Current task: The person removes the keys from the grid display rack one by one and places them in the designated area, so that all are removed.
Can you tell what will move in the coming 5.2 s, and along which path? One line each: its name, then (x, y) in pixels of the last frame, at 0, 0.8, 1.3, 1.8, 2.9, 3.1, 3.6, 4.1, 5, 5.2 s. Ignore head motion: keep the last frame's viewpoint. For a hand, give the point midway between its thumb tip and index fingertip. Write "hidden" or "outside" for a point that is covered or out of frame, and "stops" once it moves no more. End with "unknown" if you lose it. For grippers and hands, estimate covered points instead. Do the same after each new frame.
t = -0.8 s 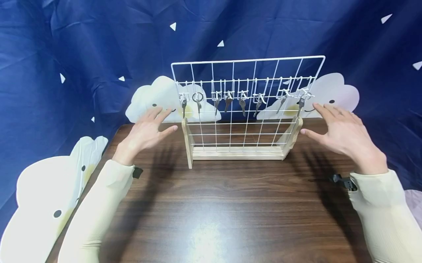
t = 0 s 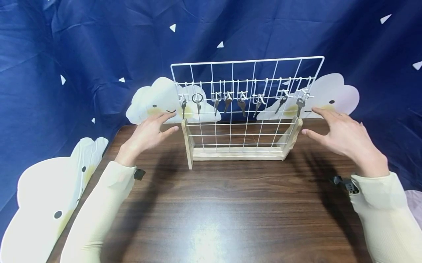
right hand: (312, 118) (312, 123) (310, 126) (306, 129) (295, 131) (291, 131) (285, 132) (279, 131) (269, 130) (265, 130)

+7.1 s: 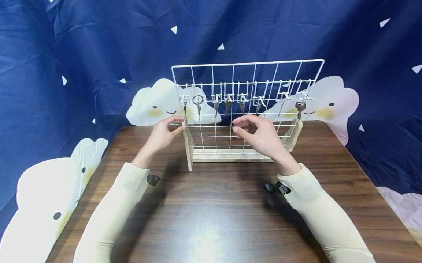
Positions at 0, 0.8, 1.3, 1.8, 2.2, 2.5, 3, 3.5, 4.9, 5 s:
right hand: (238, 127) (227, 125) (219, 126) (213, 124) (208, 121) (205, 120) (199, 117) (194, 114) (188, 111) (189, 111)

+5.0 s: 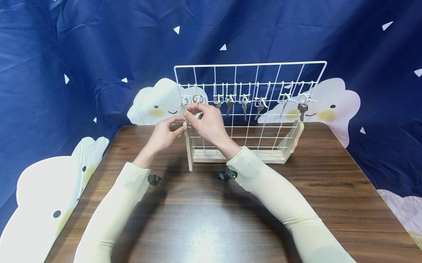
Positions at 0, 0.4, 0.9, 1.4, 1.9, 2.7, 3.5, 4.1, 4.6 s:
small round-headed silver key: (184, 109) (182, 110) (183, 112) (183, 113) (185, 120) (191, 131) (201, 143) (204, 151) (206, 158)
right hand: (191, 111) (190, 112) (190, 113) (190, 114) (191, 120) (197, 131) (207, 142) (211, 150) (212, 157)

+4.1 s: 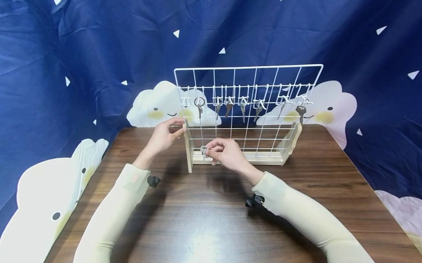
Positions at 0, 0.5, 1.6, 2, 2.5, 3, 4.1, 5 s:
small round-headed silver key: (204, 152) (205, 160) (203, 174) (203, 177) (204, 182) (204, 186) stops
right hand: (210, 151) (211, 158) (209, 171) (209, 175) (210, 180) (211, 182) (210, 168) (209, 150)

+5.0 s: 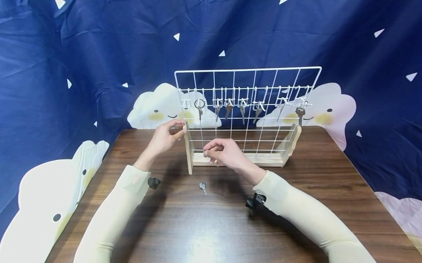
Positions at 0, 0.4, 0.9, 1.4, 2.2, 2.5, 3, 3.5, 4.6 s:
right hand: (209, 152) (207, 142) (206, 134) (207, 126) (208, 118) (207, 116) stops

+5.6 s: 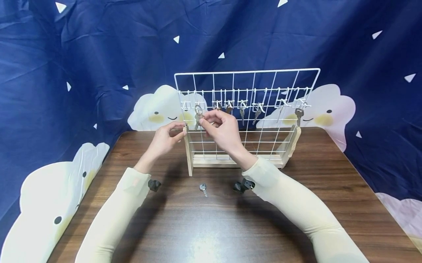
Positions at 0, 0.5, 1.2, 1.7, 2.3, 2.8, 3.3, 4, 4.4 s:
silver key with large ring: (198, 118) (198, 121) (201, 138) (204, 145) (208, 157) (209, 165) (210, 175) (212, 182) (212, 185)
right hand: (205, 120) (206, 123) (207, 137) (211, 143) (214, 154) (216, 162) (217, 172) (218, 179) (218, 183)

